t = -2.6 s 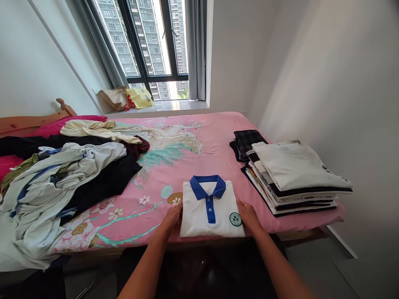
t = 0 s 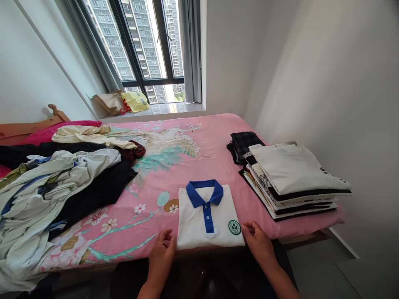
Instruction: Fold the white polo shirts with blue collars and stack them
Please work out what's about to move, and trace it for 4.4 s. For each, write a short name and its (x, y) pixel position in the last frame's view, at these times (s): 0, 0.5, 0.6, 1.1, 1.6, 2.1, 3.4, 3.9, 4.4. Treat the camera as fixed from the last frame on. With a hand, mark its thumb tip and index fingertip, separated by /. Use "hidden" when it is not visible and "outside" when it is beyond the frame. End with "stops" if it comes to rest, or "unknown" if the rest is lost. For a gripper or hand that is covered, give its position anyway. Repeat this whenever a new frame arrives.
left hand: (176, 233)/(174, 230) (200, 220)/(190, 204) (198, 221)/(188, 205) (212, 198)/(210, 197) (210, 199)/(211, 199) (197, 207)/(194, 194) (185, 219)/(179, 212) (189, 213)/(188, 211) unknown
right hand: (243, 224)/(242, 226) (214, 214)/(218, 199) (215, 214)/(219, 200) (220, 197)/(213, 191) (216, 189)/(212, 191) (211, 206)/(213, 193) (233, 213)/(235, 206) (225, 207)/(227, 208) (228, 198)/(224, 193)

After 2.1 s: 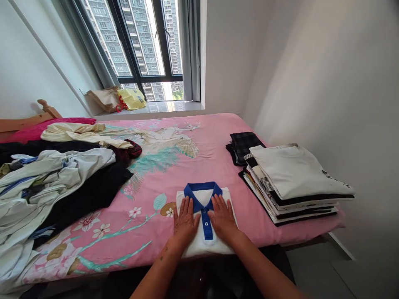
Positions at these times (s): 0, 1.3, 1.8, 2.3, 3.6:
folded white polo shirt with blue collar and green badge: (206, 220) (206, 222) (206, 223) (211, 220) (303, 164)
left hand: (196, 213)/(192, 198) (182, 225)/(176, 218) (187, 219)/(186, 216) unknown
right hand: (210, 211)/(213, 198) (233, 218)/(235, 211) (224, 212)/(227, 212) (228, 204)/(224, 198) (326, 152)/(319, 149)

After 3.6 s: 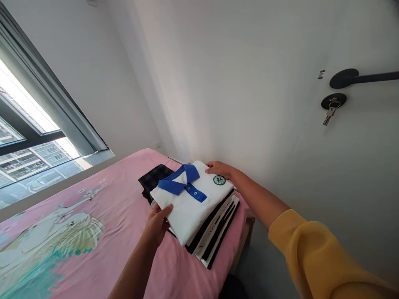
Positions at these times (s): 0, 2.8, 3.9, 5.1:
left hand: (173, 205)/(169, 198) (212, 202)/(209, 191) (199, 237)/(197, 215) (196, 236)/(198, 218)
right hand: (204, 173)/(202, 170) (229, 189)/(234, 179) (220, 180)/(226, 183) (223, 178)/(226, 176)

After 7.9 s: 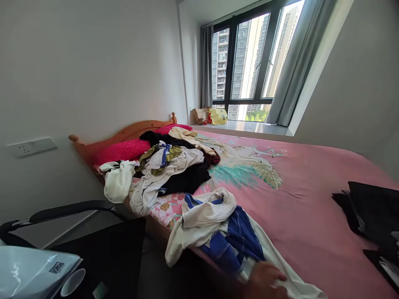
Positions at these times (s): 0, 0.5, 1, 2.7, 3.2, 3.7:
long-sleeved white polo shirt with blue side panels: hidden (231, 234) (231, 241) (241, 254) (234, 253) (233, 252)
left hand: (281, 279)/(286, 273) (185, 230)/(180, 222) (179, 230)/(178, 227) (193, 242)/(184, 232) (179, 234)/(180, 232) (173, 236)/(174, 237)

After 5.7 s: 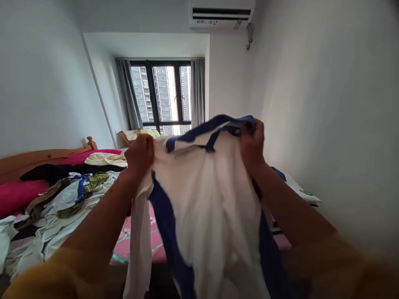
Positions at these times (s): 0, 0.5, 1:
long-sleeved white polo shirt with blue side panels: (209, 208) (201, 215) (201, 223)
left hand: (148, 148)/(147, 143) (195, 249)/(197, 231) unknown
right hand: (252, 129)/(255, 119) (225, 244)/(227, 229) (259, 232)/(257, 233)

